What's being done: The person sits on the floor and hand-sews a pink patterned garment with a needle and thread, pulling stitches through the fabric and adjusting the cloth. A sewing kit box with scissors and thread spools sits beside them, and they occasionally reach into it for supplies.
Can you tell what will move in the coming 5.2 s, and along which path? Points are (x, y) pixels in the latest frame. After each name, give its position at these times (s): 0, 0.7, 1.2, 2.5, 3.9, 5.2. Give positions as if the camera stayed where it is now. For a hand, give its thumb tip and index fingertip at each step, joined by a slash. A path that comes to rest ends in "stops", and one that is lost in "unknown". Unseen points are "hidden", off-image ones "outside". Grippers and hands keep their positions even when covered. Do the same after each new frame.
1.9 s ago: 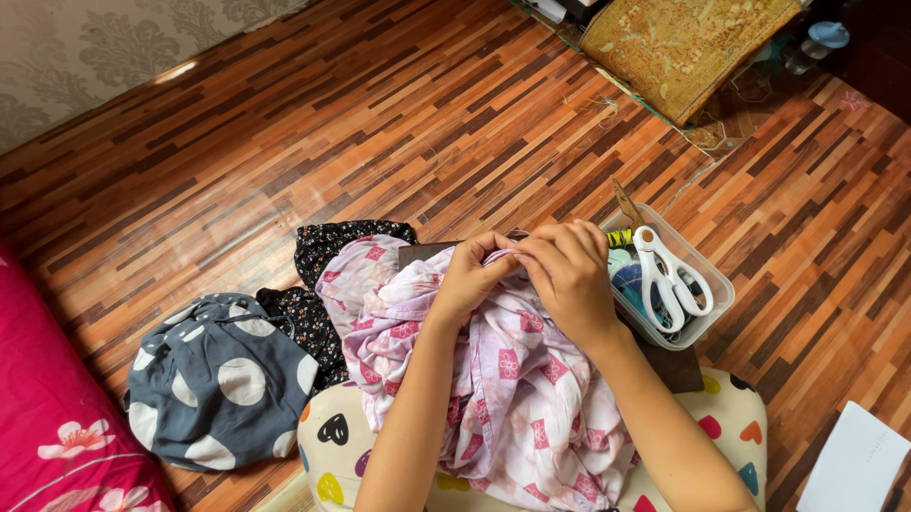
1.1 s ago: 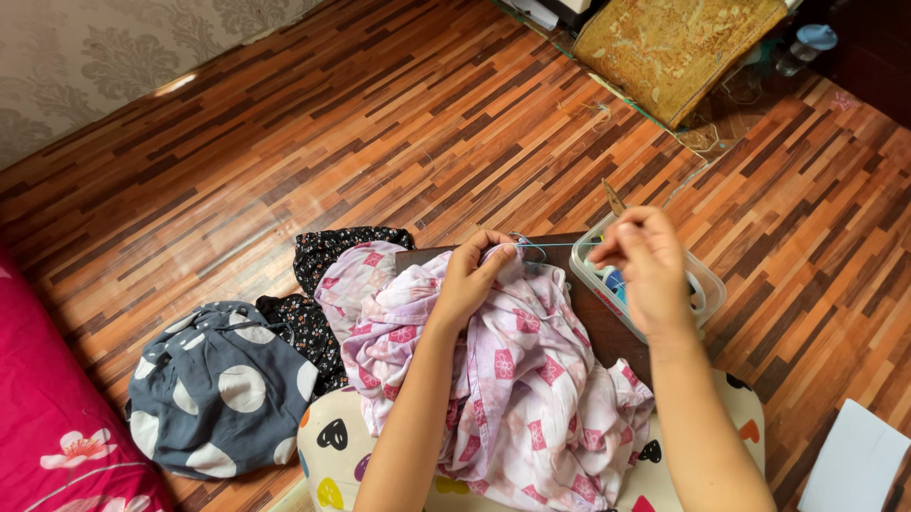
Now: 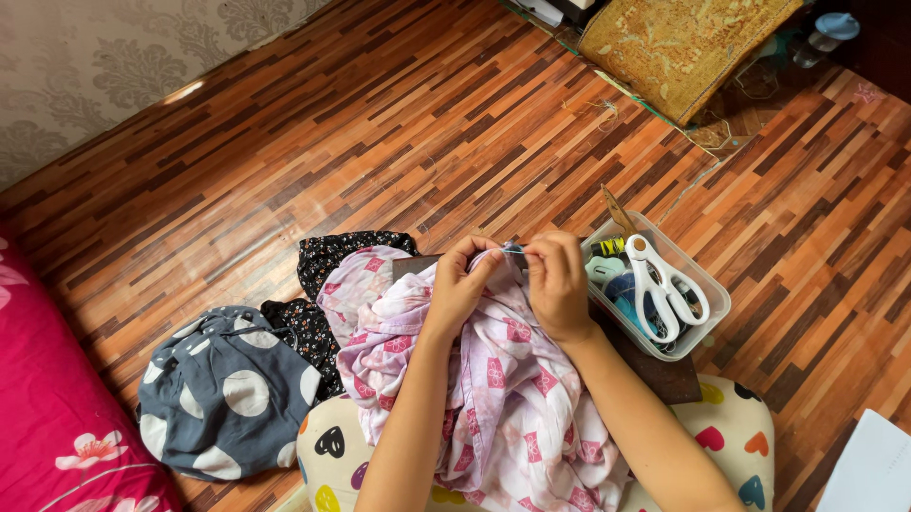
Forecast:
sewing needle with blue thread: (518, 250) (517, 248) (527, 248) (529, 227) (519, 242) (527, 251)
left hand: (499, 253)/(499, 253) (500, 252)/(498, 251) (496, 249)/(497, 249) (475, 239)/(480, 237) (499, 246)/(500, 245) (508, 256)/(508, 256)

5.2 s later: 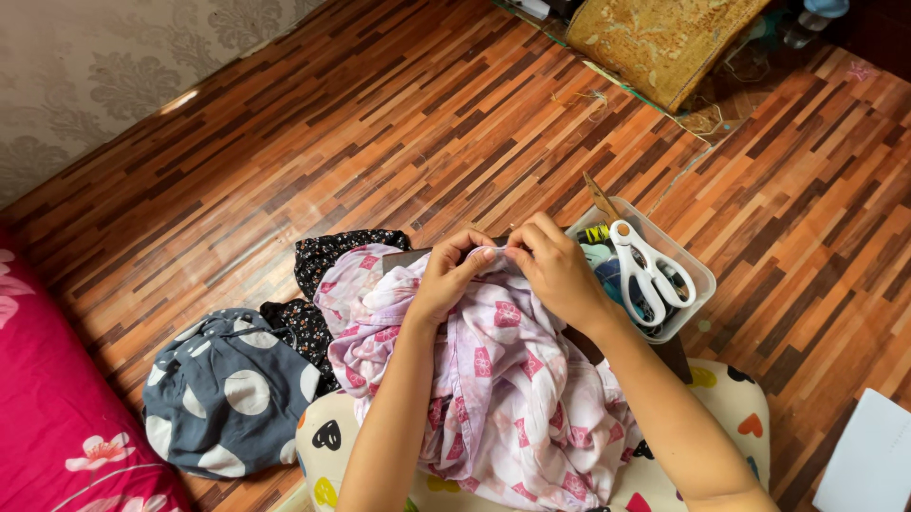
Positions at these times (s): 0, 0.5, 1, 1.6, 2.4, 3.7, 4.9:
sewing needle with blue thread: (508, 245) (526, 231) (503, 220) (495, 232) (489, 236) (490, 247) (488, 248)
left hand: (493, 251)/(494, 252) (507, 239)/(511, 239) (492, 229)/(494, 228) (486, 238)/(489, 236) (478, 244)/(482, 239) (487, 254)/(485, 248) (479, 250)/(484, 249)
right hand: (507, 249)/(514, 245) (531, 234)/(531, 226) (507, 222)/(502, 213) (507, 234)/(502, 226) (505, 252)/(495, 234) (502, 253)/(496, 244) (506, 252)/(495, 245)

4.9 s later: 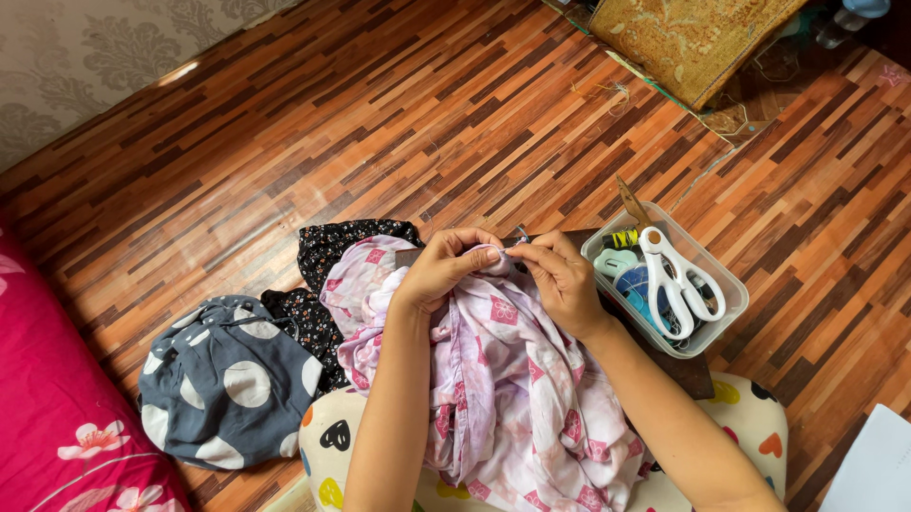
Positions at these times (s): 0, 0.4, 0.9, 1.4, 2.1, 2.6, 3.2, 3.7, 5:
sewing needle with blue thread: (505, 252) (508, 252) (496, 247) (514, 242) (574, 212) (514, 243) (634, 207) (518, 245) (524, 246)
left hand: (495, 253)/(500, 252) (500, 255)/(503, 256) (506, 251)/(507, 251) (504, 252)/(504, 252) (501, 244)/(505, 245) (506, 251)/(507, 249) (489, 234)/(492, 235) (507, 247)/(508, 246) (505, 251)/(511, 246)
right hand: (524, 257)/(513, 249) (519, 253)/(516, 247) (510, 256)/(505, 243) (529, 234)/(527, 233) (607, 231)/(592, 222) (522, 243)/(525, 241) (638, 209)/(633, 207) (528, 243)/(530, 235) (532, 253)/(525, 235)

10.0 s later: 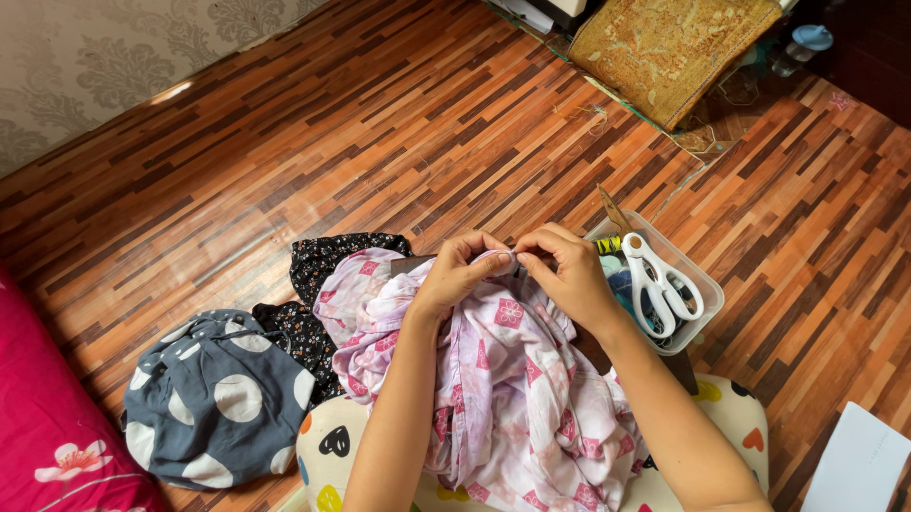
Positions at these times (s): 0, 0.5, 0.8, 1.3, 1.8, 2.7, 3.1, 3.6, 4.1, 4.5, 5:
pink patterned garment: (487, 378) (487, 375) (485, 377) (488, 377) (487, 378) (488, 377) (486, 378) (488, 379) (491, 378) (496, 381) (507, 374)
sewing needle with blue thread: (512, 252) (496, 253) (526, 250) (606, 206) (514, 247) (599, 220) (519, 246) (541, 240) (526, 243) (543, 237) (609, 193)
left hand: (505, 255)/(507, 255) (508, 261)/(506, 260) (503, 253)/(508, 252) (503, 249)/(504, 250) (506, 253)/(508, 252) (497, 242)/(499, 245) (502, 246)/(505, 247) (501, 245)/(505, 246) (503, 251)/(508, 248) (514, 254)/(510, 251) (542, 235)/(531, 224)
right hand: (521, 258)/(519, 251) (508, 260)/(499, 247) (547, 230)/(543, 232) (629, 204)/(621, 201) (518, 248)/(518, 244) (603, 219)/(601, 213) (526, 245)/(528, 242) (559, 231)/(555, 234) (522, 245)/(521, 245) (545, 238)/(546, 236) (590, 216)/(594, 215)

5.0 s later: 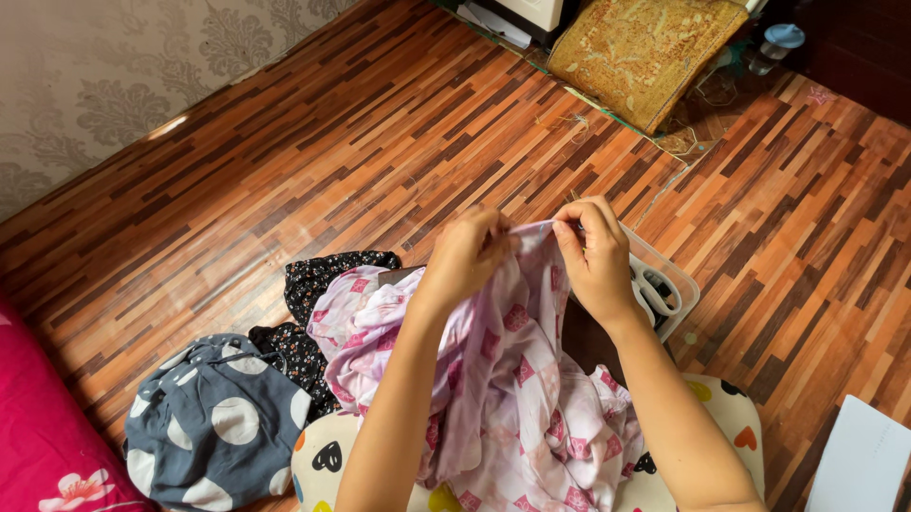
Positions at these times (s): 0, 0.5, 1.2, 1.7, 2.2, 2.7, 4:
pink patterned garment: (487, 378) (485, 368) (477, 359) (473, 362) (478, 364) stops
sewing needle with blue thread: (574, 199) (525, 225) (512, 227) (500, 235) (508, 236) (507, 236) (513, 247)
left hand: (515, 242)/(505, 232) (507, 233)/(504, 228) (492, 240)/(491, 241) (496, 244)/(499, 241) (503, 245)/(505, 242) (506, 247)/(505, 243) (504, 253)/(511, 256)
right hand: (558, 222)/(561, 221) (526, 224)/(527, 222) (522, 228)/(522, 214) (520, 248)/(509, 233) (530, 249)/(517, 235) (528, 251)/(514, 235) (535, 256)/(523, 247)

